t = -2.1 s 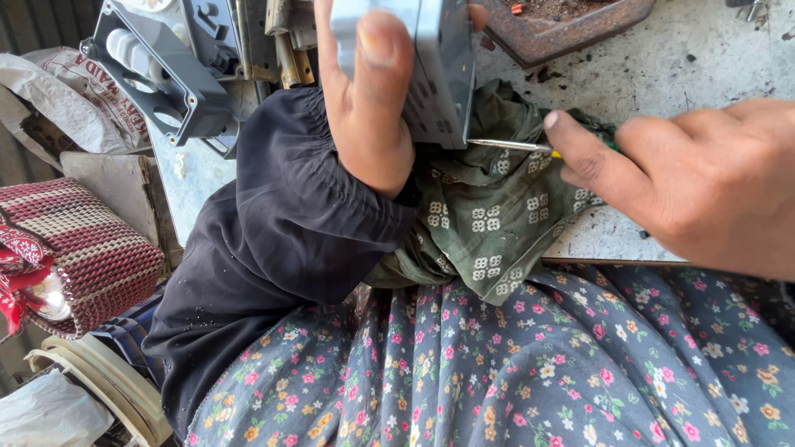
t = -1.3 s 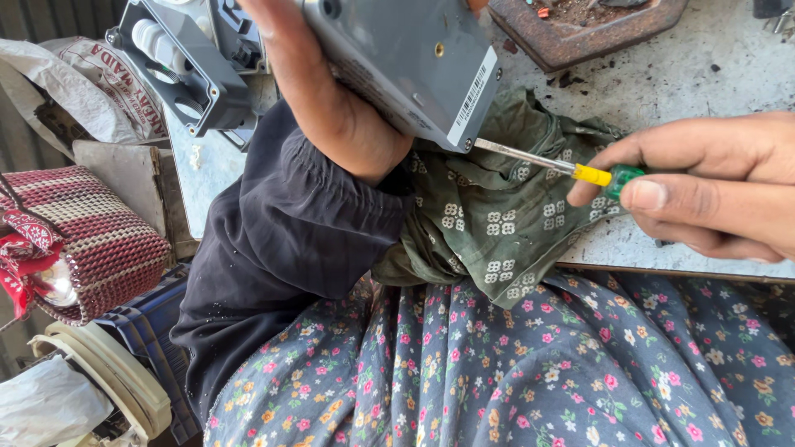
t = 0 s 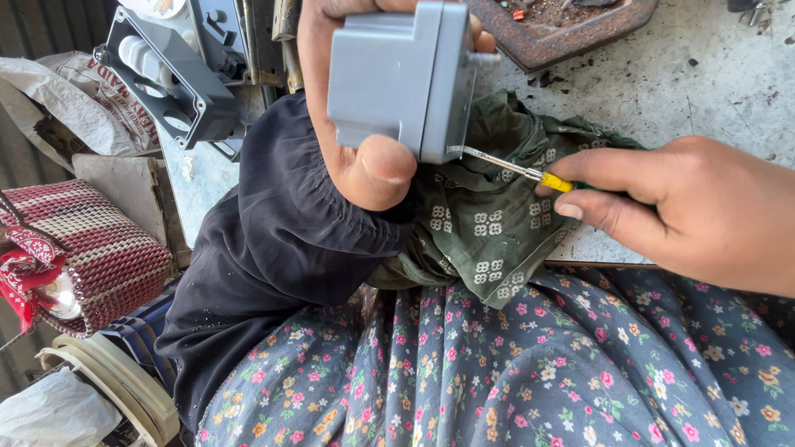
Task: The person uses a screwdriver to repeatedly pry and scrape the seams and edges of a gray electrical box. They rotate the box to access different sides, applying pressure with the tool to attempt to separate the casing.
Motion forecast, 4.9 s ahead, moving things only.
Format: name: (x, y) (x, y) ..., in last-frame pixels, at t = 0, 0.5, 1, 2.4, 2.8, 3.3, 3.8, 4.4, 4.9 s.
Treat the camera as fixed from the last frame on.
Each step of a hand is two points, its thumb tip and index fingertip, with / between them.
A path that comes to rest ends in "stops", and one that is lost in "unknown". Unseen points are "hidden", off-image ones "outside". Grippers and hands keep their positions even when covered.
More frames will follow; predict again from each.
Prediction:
gray electrical box: (404, 82) (428, 63) (368, 61) (377, 79) (402, 69) (396, 61) (378, 67) (360, 73) (406, 91)
green and yellow screwdriver: (556, 183) (558, 142) (597, 148) (571, 183) (558, 161) (580, 157) (593, 168) (590, 177) (573, 176)
left hand: (390, 186)/outside (419, 56)/outside (224, 64)/(307, 18) (321, 153)/outside (354, 89)/outside (282, 29)/outside (220, 63)/(346, 28) (303, 126)/outside (396, 169)/outside
right hand: (569, 209)/(553, 176) (596, 167)/(561, 118) (617, 181)/(581, 155) (603, 188)/(564, 178) (574, 194)/(547, 139) (606, 195)/(565, 141) (647, 183)/(609, 184) (614, 200)/(603, 198) (598, 186)/(570, 191)

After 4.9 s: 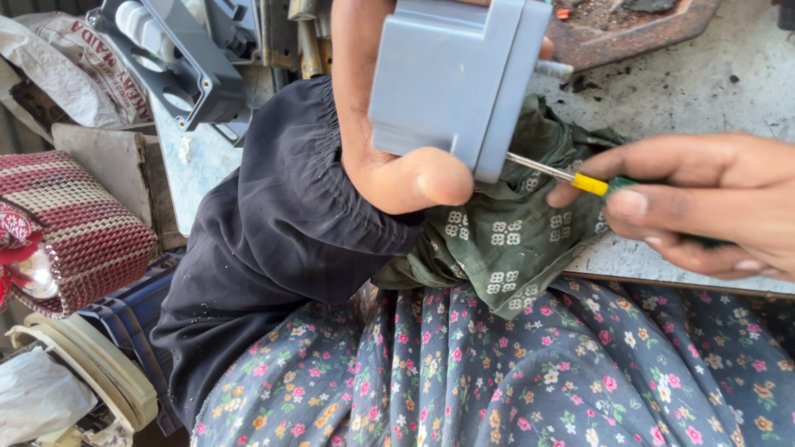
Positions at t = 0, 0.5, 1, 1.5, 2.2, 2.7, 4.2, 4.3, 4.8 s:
gray electrical box: (457, 84) (452, 59) (445, 64) (418, 65) (380, 109) (449, 87) (444, 63) (444, 65) (452, 72)
green and yellow screwdriver: (590, 185) (587, 184) (585, 162) (612, 195) (606, 203) (588, 197) (604, 187) stops
left hand: (444, 164)/outside (398, 57)/outside outside/(457, 6) (245, 26)/(432, 4) (296, 251)/outside (428, 178)/outside (315, 29)/(486, 12) (328, 25)/(488, 13) (367, 8)/(491, 14)
right hand: (616, 196)/(585, 200) (602, 217)/(575, 170) (637, 187)/(579, 145) (628, 196)/(599, 213) (640, 184)/(592, 248) (592, 206)/(562, 205) (643, 209)/(610, 186) stops

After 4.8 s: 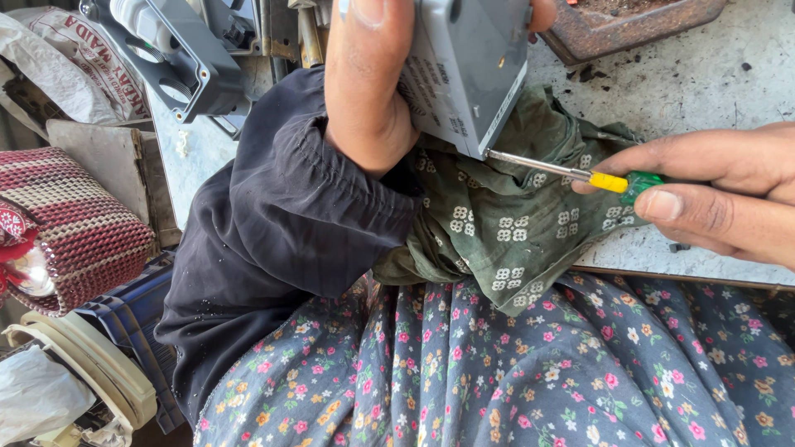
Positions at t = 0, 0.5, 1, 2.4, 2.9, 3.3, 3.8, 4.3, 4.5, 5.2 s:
gray electrical box: (462, 67) (465, 69) (459, 70) (484, 59) (483, 61) (467, 61) (456, 58) (487, 64) (458, 67) (427, 63)
green and yellow screwdriver: (609, 183) (606, 183) (608, 184) (600, 172) (589, 166) (594, 149) (604, 146) (594, 172) (594, 157) (655, 162)
left hand: (380, 1)/(501, 9) (384, 4)/(497, 14) outside/(503, 5) outside outside/(511, 7) outside/(497, 9) outside/(497, 9) (483, 1)/(505, 4) outside/(486, 3) outside
right hand: (643, 204)/(610, 188) (639, 202)/(608, 194) (644, 205)/(609, 191) (631, 196)/(592, 165) (609, 202)/(577, 145) (674, 181)/(589, 136) (641, 173)/(584, 130) (621, 203)/(590, 162) (610, 190)/(587, 139) (695, 194)/(656, 168)

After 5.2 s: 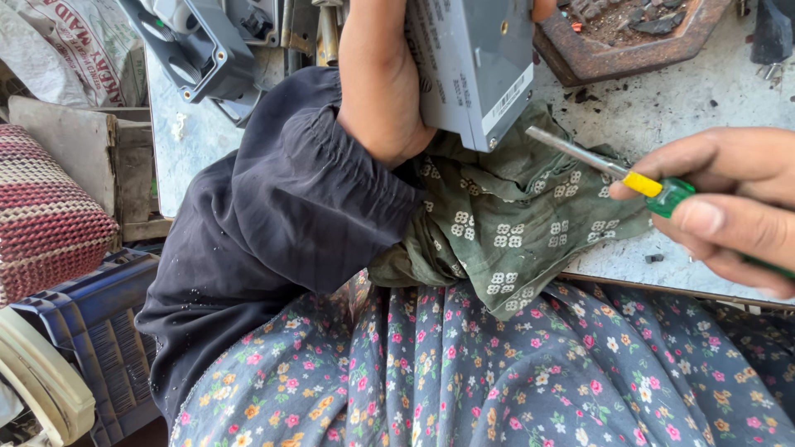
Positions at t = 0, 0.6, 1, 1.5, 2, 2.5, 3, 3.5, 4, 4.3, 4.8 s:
gray electrical box: (472, 65) (496, 74) (505, 78) (507, 85) (520, 88) (541, 78) (504, 77) (498, 71) (501, 63) (484, 66) (490, 80)
green and yellow screwdriver: (642, 185) (615, 202) (614, 204) (613, 206) (607, 203) (595, 198) (592, 168) (620, 167) (599, 174) (599, 169) (618, 181)
left hand: outside/(508, 9) outside/(536, 31) outside/(533, 39) outside/(537, 39) (542, 9)/(556, 47) (552, 38)/(558, 40) outside/(532, 20) outside/(513, 3) outside/(518, 5) outside/(510, 11) outside/(527, 34)
right hand: (678, 214)/(642, 191) (641, 220)/(613, 211) (652, 225)/(613, 208) (644, 224)/(615, 212) (636, 222)/(609, 209) (615, 223)/(584, 192) (651, 198)/(583, 155) (634, 200)/(613, 144) (607, 211)/(578, 152) (616, 193)/(577, 140) (661, 218)/(622, 171)

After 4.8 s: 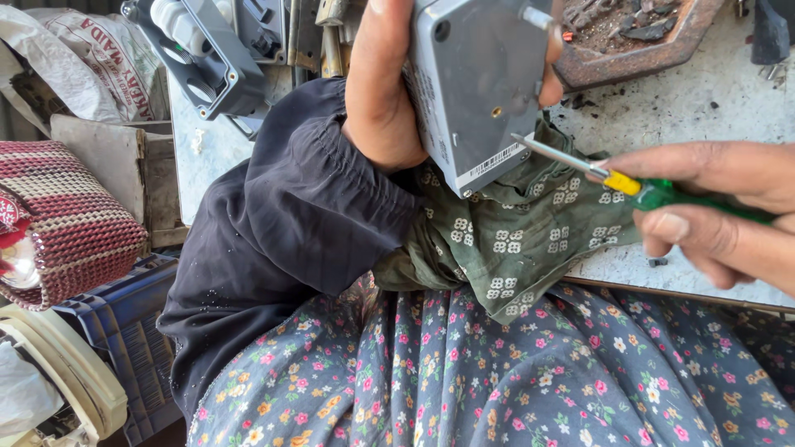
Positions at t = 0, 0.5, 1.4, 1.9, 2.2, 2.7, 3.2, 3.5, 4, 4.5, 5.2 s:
gray electrical box: (482, 89) (501, 90) (485, 112) (484, 117) (490, 111) (474, 84) (449, 78) (378, 163) (389, 243) (484, 145) (453, 60)
green and yellow screwdriver: (622, 184) (635, 175) (668, 188) (675, 196) (669, 206) (636, 237) (625, 226) (596, 226) (584, 221) (587, 197) (607, 175)
left hand: (374, 7)/(519, 42) (422, 36)/(537, 33) (401, 6)/(535, 62) outside/(541, 67) outside/(539, 50) (393, 55)/(525, 45) (375, 135)/(516, 35) (312, 279)/(378, 49) (350, 375)/(401, 178) (465, 251)/(496, 54) outside/(469, 0)
right hand: (666, 222)/(627, 174) (664, 215)/(629, 164) (695, 222)/(645, 185) (691, 230)/(658, 176) (673, 235)/(645, 184) (674, 237)/(628, 241) (673, 214)/(628, 242) (640, 205)/(594, 256) (617, 203)/(578, 251) (600, 217)/(585, 185) (619, 210)/(596, 160)

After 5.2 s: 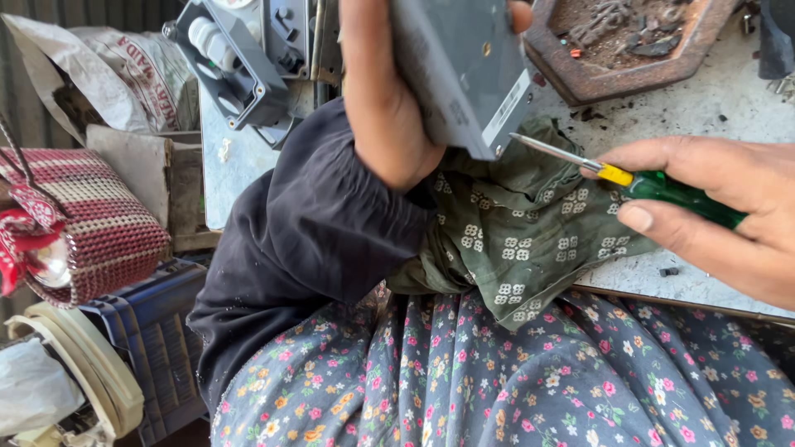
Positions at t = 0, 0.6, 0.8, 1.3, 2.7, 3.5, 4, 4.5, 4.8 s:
gray electrical box: (462, 68) (487, 86) (500, 91) (482, 87) (488, 100) (535, 97) (528, 99) (491, 95) (467, 84)
green and yellow screwdriver: (615, 175) (613, 199) (609, 202) (597, 172) (614, 215) (599, 214) (588, 205) (598, 178) (622, 170)
left hand: (349, 1)/(477, 15) (425, 4)/(516, 31) (464, 14)/(523, 45) outside/(498, 17) (410, 20)/(517, 39) (528, 106)/(524, 48) (529, 95)/(531, 49) (478, 18)/(506, 30) (375, 1)/(497, 30)
right hand: (627, 209)/(604, 161) (628, 228)/(604, 201) (623, 231)/(585, 203) (615, 206)/(583, 149) (631, 246)/(604, 215) (611, 236)/(583, 206) (607, 236)/(568, 186) (655, 209)/(582, 173) (637, 211)/(605, 132)

